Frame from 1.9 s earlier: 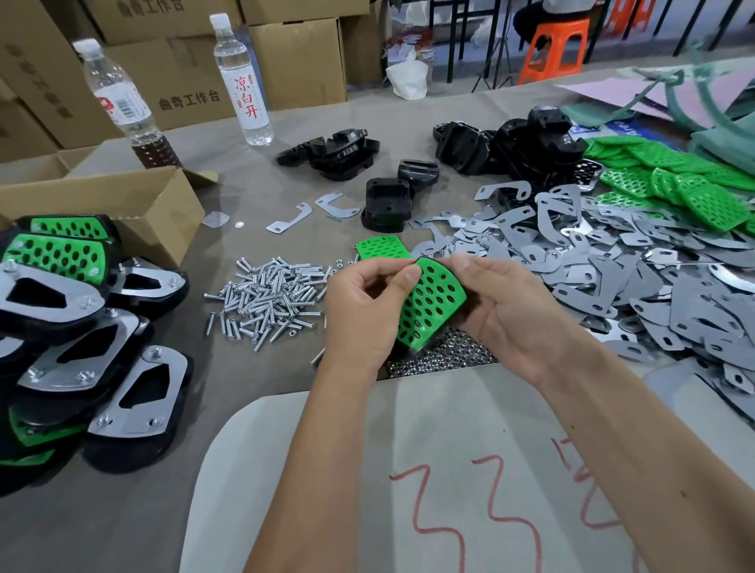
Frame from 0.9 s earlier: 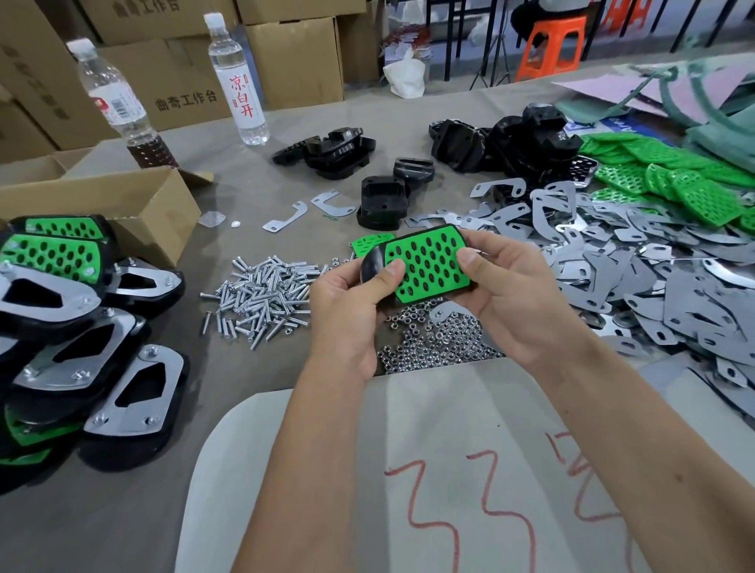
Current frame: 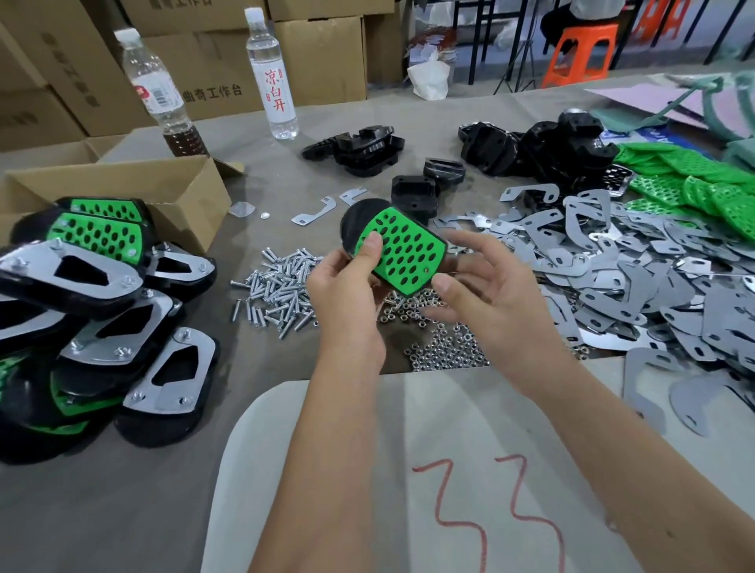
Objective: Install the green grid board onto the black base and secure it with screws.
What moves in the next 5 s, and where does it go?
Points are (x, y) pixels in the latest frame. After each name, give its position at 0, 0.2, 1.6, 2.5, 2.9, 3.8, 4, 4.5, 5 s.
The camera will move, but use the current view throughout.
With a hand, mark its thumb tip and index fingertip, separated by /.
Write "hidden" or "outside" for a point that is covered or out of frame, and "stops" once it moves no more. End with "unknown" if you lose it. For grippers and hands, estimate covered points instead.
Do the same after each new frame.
green perforated grid board: (401, 250) (299, 259) (412, 301) (417, 299) (424, 298) (440, 297) stops
black plastic base: (392, 245) (288, 252) (412, 284) (417, 285) (424, 282) (442, 285) (446, 281) (442, 283) (442, 286)
silver screw: hidden hidden (429, 270) (445, 264) (445, 261) hidden hidden hidden hidden
silver screw: hidden hidden hidden hidden hidden hidden (389, 281) (392, 276) (424, 269)
left hand: (379, 242)/(380, 241) (272, 235)/(276, 247) (421, 258)/(422, 254) (419, 260)/(426, 254) (428, 257)/(433, 252) (359, 280)/(363, 270) (388, 276)/(397, 272) (383, 259)/(396, 281) (414, 263)/(417, 259)
right hand: (437, 283)/(441, 248) (368, 309)/(369, 290) (432, 273)/(440, 281) (449, 271)/(446, 276) (446, 264)/(462, 266) (459, 259)/(447, 267) (464, 255)/(453, 267) (461, 256)/(453, 266) (457, 257)/(451, 273)

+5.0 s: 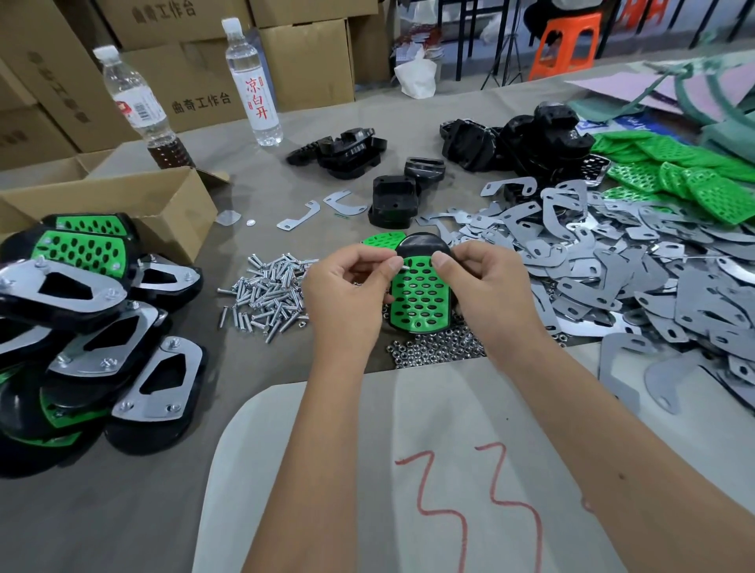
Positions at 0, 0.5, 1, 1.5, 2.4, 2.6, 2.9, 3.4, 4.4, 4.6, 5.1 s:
green perforated grid board: (420, 293) (424, 298) (430, 295) (426, 294) (434, 287) (427, 287) (296, 254) (317, 253) (402, 250) (402, 243) (410, 251)
black plastic base: (421, 282) (423, 286) (428, 284) (425, 284) (432, 275) (425, 275) (286, 248) (311, 253) (395, 244) (395, 237) (402, 245)
left hand: (394, 261)/(395, 257) (395, 266)/(400, 264) (391, 265)/(396, 264) (401, 266)/(401, 266) (408, 256)/(413, 247) (401, 256)/(406, 246) (262, 248)/(260, 245) (317, 253)/(303, 250) (412, 270)/(380, 235) (411, 259)/(381, 229) (412, 258)/(401, 243)
right hand: (435, 254)/(430, 269) (433, 257)/(433, 271) (432, 257)/(429, 269) (433, 258)/(429, 264) (447, 247)/(433, 254) (445, 245)/(432, 249) (355, 302)/(366, 295) (375, 285)/(379, 287) (426, 274)/(431, 281) (423, 266)/(431, 272) (430, 263)/(430, 261)

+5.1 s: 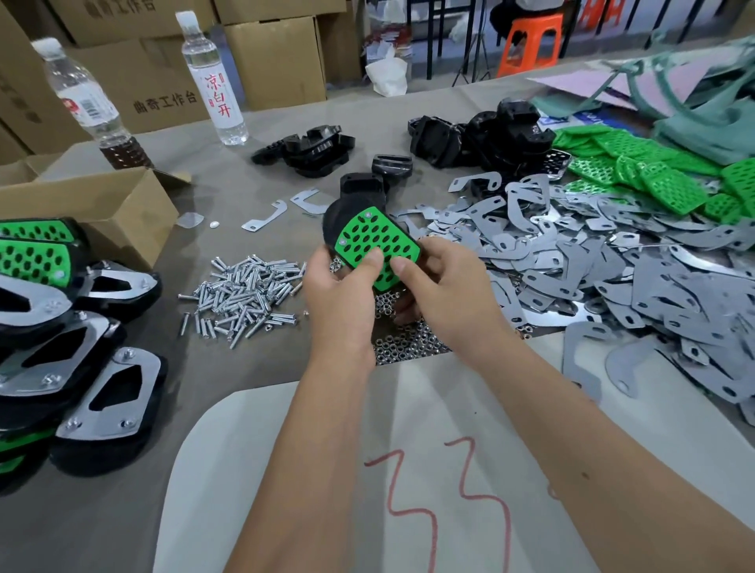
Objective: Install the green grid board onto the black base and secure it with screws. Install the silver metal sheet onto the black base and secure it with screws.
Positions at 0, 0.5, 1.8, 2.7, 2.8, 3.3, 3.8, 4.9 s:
black plastic base: (368, 242) (360, 267) (371, 265) (397, 269) (397, 268) (386, 268) (391, 273) (402, 264)
silver hook-shaped metal sheet: hidden hidden (426, 266) (431, 269) (424, 278) (409, 279) (411, 280) (427, 265)
left hand: (378, 255)/(367, 241) (356, 259)/(375, 254) (391, 285)/(388, 241) (411, 294)/(418, 259) (413, 294)/(419, 260) (398, 293)/(400, 257) (404, 297)/(407, 261) (422, 278)/(424, 271)
right hand: (396, 260)/(397, 258) (412, 296)/(427, 261) (435, 230)/(426, 252) (426, 230)/(448, 236) (416, 239)/(441, 243) (401, 261)/(417, 274) (404, 260)/(417, 296) (427, 232)/(447, 286)

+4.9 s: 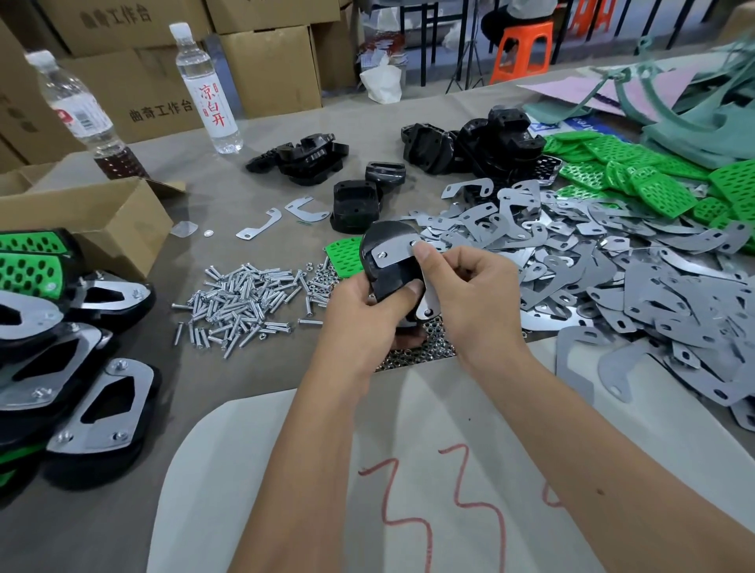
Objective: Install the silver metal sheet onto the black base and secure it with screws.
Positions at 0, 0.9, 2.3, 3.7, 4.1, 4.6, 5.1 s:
black plastic base: (395, 272) (397, 275) (473, 223) (425, 257) (418, 261) stops
silver hook-shaped metal sheet: (420, 272) (414, 282) (485, 229) (442, 262) (434, 266) (430, 272) (431, 272)
left hand: (416, 285)/(417, 278) (405, 285)/(407, 275) (419, 269)/(406, 257) (384, 271)/(383, 278) (391, 273)/(387, 284) (394, 277)/(389, 288) (397, 275)/(388, 291)
right hand: (419, 240)/(440, 292) (410, 269)/(406, 257) (482, 219)/(487, 217) (433, 245)/(434, 242) (426, 251)/(426, 249) (424, 250)/(426, 252) (422, 249)/(424, 255)

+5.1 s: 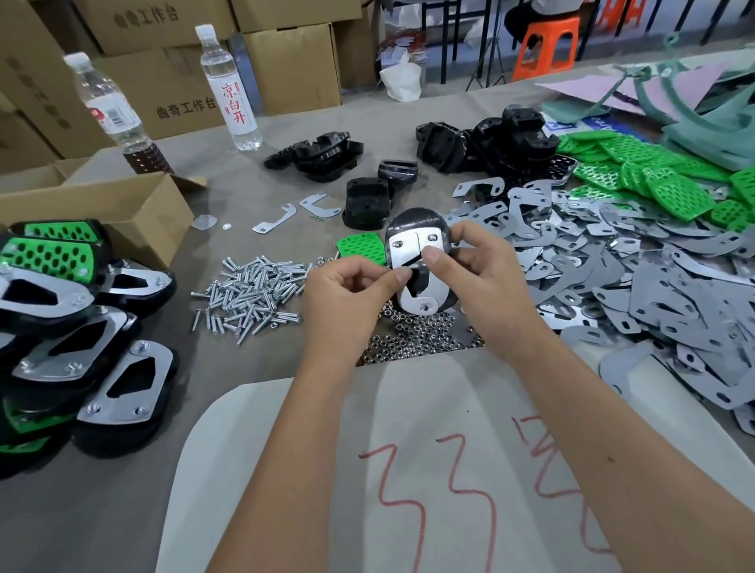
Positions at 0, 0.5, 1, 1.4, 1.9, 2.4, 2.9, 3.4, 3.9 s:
black plastic base: (420, 260) (409, 274) (333, 267) (336, 273) (342, 279) (376, 287) (390, 292) stops
silver hook-shaped metal sheet: (435, 268) (428, 282) (352, 269) (354, 275) (361, 280) (394, 289) (408, 297) (409, 299) (406, 303)
silver hook-shaped metal sheet: (399, 273) (390, 287) (321, 278) (323, 282) (328, 288) (360, 294) (377, 301) (375, 303) (371, 304)
left hand: (403, 271)/(394, 286) (403, 278)/(398, 265) (333, 248)/(329, 250) (342, 252)/(330, 255) (343, 256)/(340, 262) (380, 265)/(374, 269) (397, 274)/(387, 272) (397, 271)/(387, 277) (397, 278)/(394, 276)
right hand: (427, 246)/(429, 252) (416, 263)/(415, 264) (408, 324)/(413, 307) (393, 341)/(396, 322) (383, 343)/(385, 337) (412, 262)/(419, 258) (410, 269)/(411, 265) (409, 273)/(408, 267) (406, 274)/(410, 271)

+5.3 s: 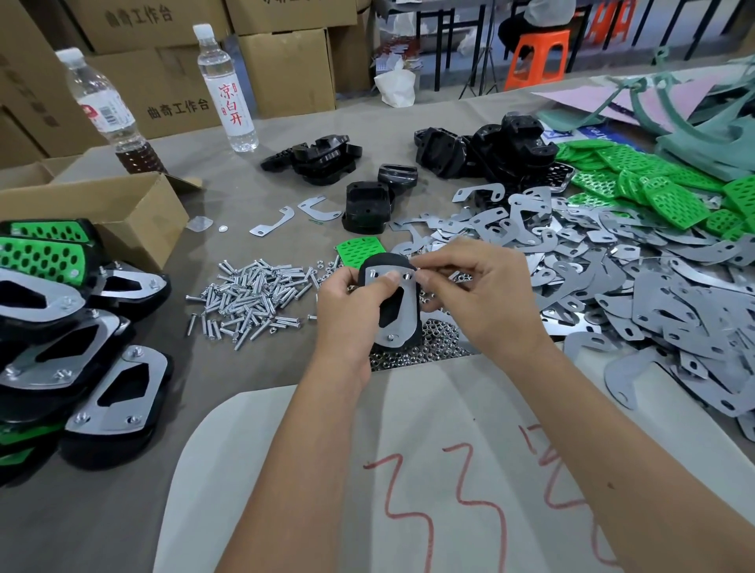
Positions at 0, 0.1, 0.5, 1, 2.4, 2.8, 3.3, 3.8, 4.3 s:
right hand: (420, 276)/(414, 264) (416, 280)/(413, 268) (412, 284)/(411, 273) (416, 282)/(412, 273) (413, 282)/(423, 279) (420, 280)/(411, 274) (417, 279)/(405, 260) (409, 282)/(402, 265) (411, 282)/(413, 276)

